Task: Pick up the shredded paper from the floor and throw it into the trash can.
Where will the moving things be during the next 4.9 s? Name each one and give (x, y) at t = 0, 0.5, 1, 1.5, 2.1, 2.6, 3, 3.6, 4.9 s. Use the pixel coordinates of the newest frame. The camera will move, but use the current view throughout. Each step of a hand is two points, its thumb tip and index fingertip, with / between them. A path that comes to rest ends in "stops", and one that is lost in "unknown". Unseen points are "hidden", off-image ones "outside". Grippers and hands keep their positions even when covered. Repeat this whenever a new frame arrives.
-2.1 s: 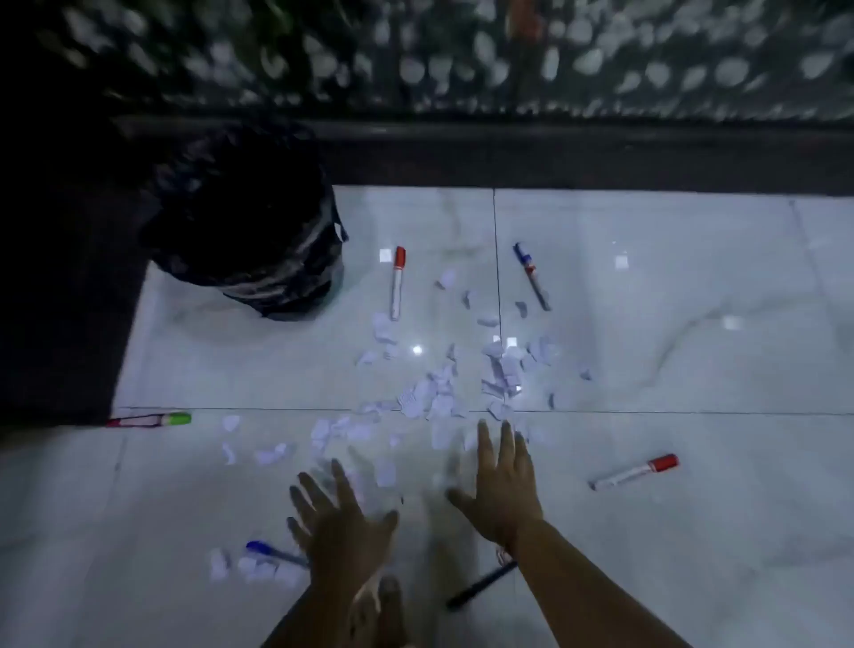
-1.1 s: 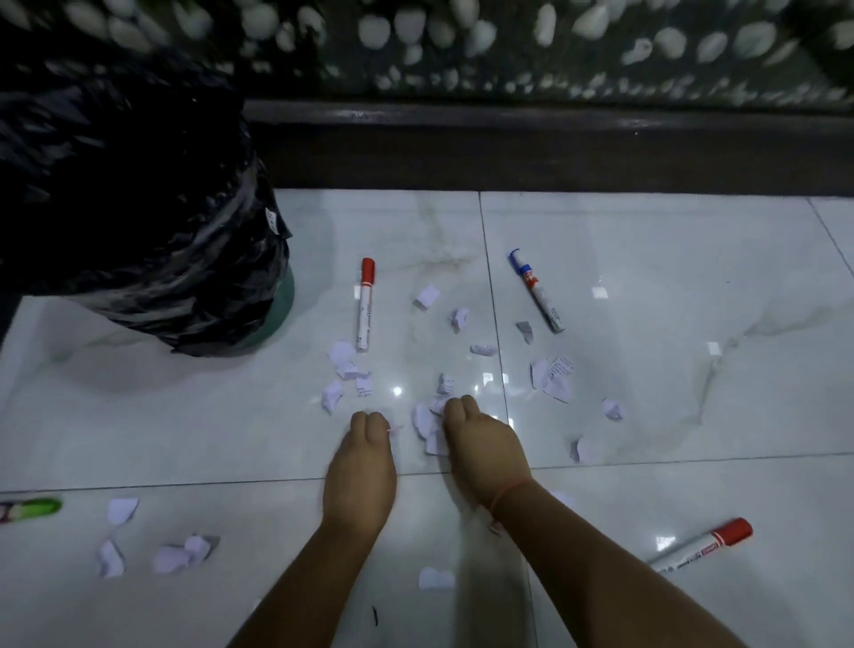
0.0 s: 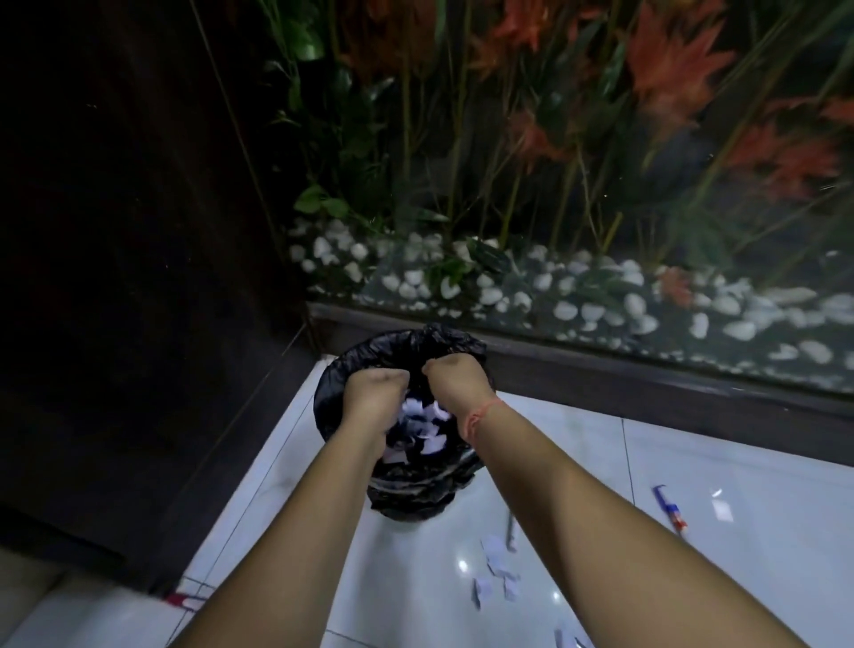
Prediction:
shredded white paper: (416, 425) outside outside outside outside outside outside outside outside
left hand: (404, 377)/(414, 382) (595, 562)/(606, 558) outside/(640, 628) (609, 566)/(597, 524) (536, 604)/(543, 601) outside/(536, 643) outside outside outside
right hand: (428, 364)/(420, 387) (655, 583)/(641, 570) outside (655, 618)/(644, 600) (595, 616)/(583, 590) outside/(614, 628) outside outside outside

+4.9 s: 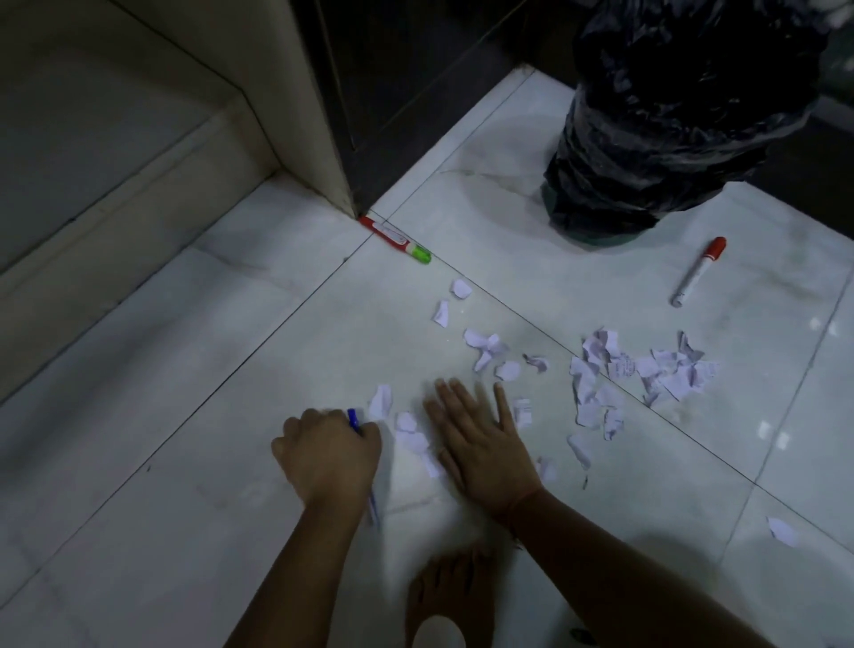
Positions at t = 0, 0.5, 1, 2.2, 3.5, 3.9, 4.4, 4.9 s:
shredded white paper: (627, 374) (627, 374) (611, 367) (611, 386) (735, 336) (628, 391) (631, 383) (682, 400)
blue ballpoint pen: (363, 461) (354, 466) (331, 428) (331, 428) (331, 428) (331, 428) (331, 428) hidden
left hand: (360, 432)/(344, 455) (345, 422)/(324, 428) (472, 335)/(437, 287) (577, 358)/(582, 352) (787, 153)/(811, 144) (567, 389)/(565, 370) (523, 352)/(536, 328) (637, 380)/(628, 340)
right hand: (438, 443)/(430, 396) (432, 396)/(437, 354) (541, 374)/(555, 339) (671, 374)/(662, 386) (834, 160)/(834, 140) (544, 444)/(568, 402) (529, 423)/(522, 382) (739, 474)/(804, 483)

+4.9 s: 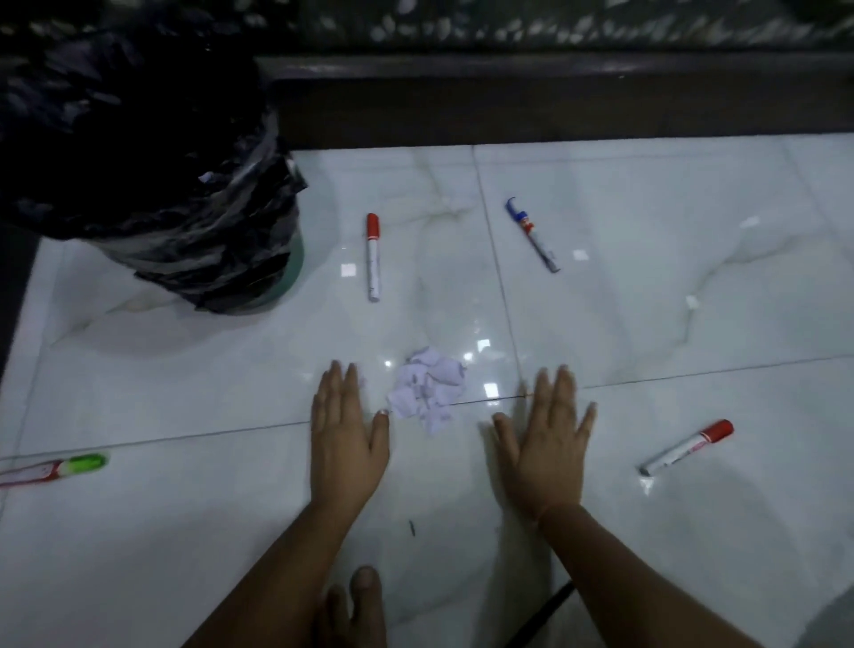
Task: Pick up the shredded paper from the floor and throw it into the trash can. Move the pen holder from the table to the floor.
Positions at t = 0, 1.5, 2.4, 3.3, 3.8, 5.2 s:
shredded white paper: (427, 387) (517, 357) (507, 386) (152, 176) (180, 185) (180, 185)
left hand: (378, 409)/(354, 370) (440, 396)/(436, 375) (449, 381)/(456, 385) (30, 122)/(67, 101) outside unknown
right hand: (501, 412)/(545, 372) (526, 315)/(525, 339) (516, 345)/(513, 364) (67, 32)/(138, 97) outside unknown

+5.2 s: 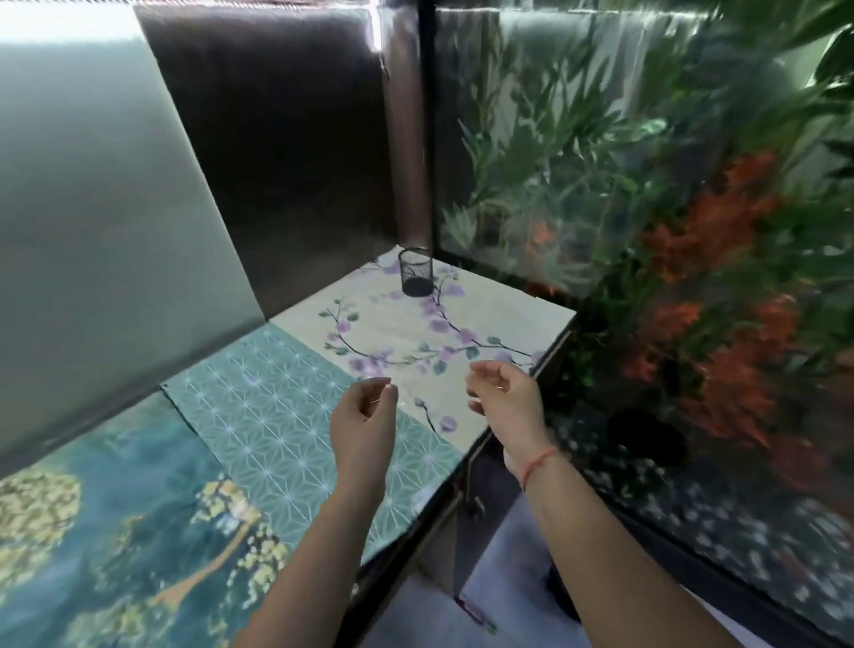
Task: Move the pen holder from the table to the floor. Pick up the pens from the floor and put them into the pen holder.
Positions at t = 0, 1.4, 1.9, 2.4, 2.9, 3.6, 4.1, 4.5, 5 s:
black mesh pen holder: (416, 273) (431, 255) (488, 332) outside outside outside stops
left hand: (391, 385)/(392, 380) (393, 269)/(393, 267) (427, 355)/(429, 351) (539, 616)/(544, 607) outside outside outside outside outside
right hand: (468, 376)/(468, 370) (413, 277)/(437, 269) (454, 359)/(494, 340) outside/(650, 624) outside outside outside outside outside

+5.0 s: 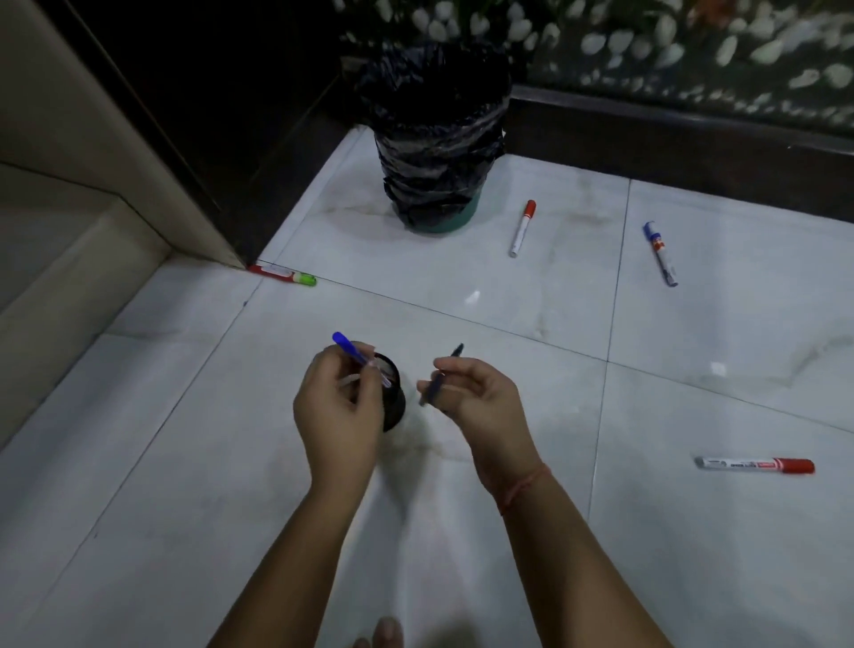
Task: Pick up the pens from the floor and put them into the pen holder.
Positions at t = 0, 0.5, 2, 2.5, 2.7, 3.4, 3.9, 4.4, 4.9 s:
black pen: (442, 374) (392, 343) hidden hidden hidden hidden hidden hidden hidden
red pen with green cap: (283, 274) (283, 274) (283, 274) (297, 291) (428, 248) (451, 294) (387, 283) (363, 375) (348, 375)
white marker with red cap: (523, 228) (523, 228) (523, 228) (523, 228) (523, 228) (466, 313) (447, 294) (384, 388) (362, 382)
left hand: (369, 367)/(372, 349) (351, 370)/(362, 352) (298, 291)/(294, 270) (343, 281)/(349, 282) (433, 244)/(433, 246) (452, 257)/(465, 246) (378, 245)/(379, 220) (359, 372)/(362, 349) (588, 359)/(601, 360)
right hand: (434, 396)/(432, 368) (401, 349)/(395, 347) (363, 274)/(357, 280) (393, 274)/(385, 278) (466, 252)/(463, 258) (468, 288)/(489, 279) (422, 296)/(463, 244) (400, 378)/(389, 337) (652, 404)/(650, 382)

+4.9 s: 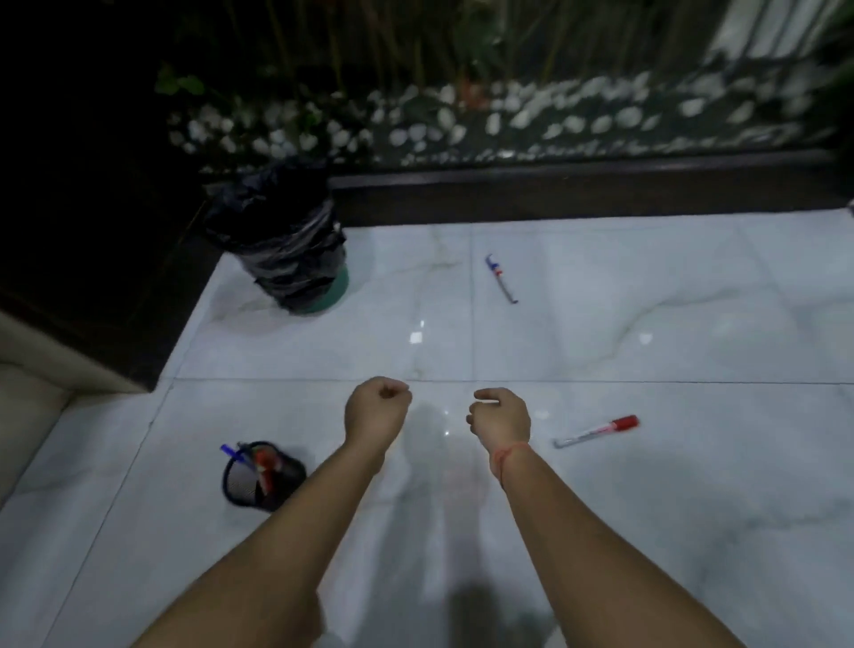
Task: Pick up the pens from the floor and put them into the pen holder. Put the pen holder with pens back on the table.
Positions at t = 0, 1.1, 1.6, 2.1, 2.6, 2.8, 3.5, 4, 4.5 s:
black mesh pen holder: (263, 478) (263, 478) (263, 478) (263, 478) (263, 478) (263, 486) (283, 392) outside hidden
blue ballpoint pen: (237, 457) (237, 457) (237, 457) (237, 457) (237, 457) (237, 457) (239, 353) outside hidden
black pen: hidden hidden hidden hidden hidden (249, 474) (252, 373) outside hidden
red pen with green cap: (250, 457) (250, 457) (250, 457) (250, 457) (250, 457) (250, 457) (254, 376) outside hidden
white marker with red cap: (266, 469) (266, 469) (266, 469) (266, 469) (266, 469) (266, 469) (279, 365) (2, 24) hidden
white marker with red cap: (596, 432) (547, 310) (530, 309) (352, 380) (252, 449) (262, 456) (272, 366) outside hidden
marker with blue cap and red band: (502, 279) (489, 272) (492, 311) (275, 392) (218, 475) (231, 487) (231, 383) outside hidden
left hand: (403, 396)/(411, 394) (510, 275)/(490, 270) (497, 300)/(485, 289) (275, 388)/(250, 356) (210, 469)/(198, 452) (196, 501)/(194, 476) (194, 407)/(189, 394) outside unknown
right hand: (474, 413)/(466, 396) (552, 300)/(551, 293) (532, 297)/(538, 286) (356, 368)/(362, 334) (244, 449)/(236, 429) (270, 471)/(261, 417) (245, 417)/(268, 362) outside unknown

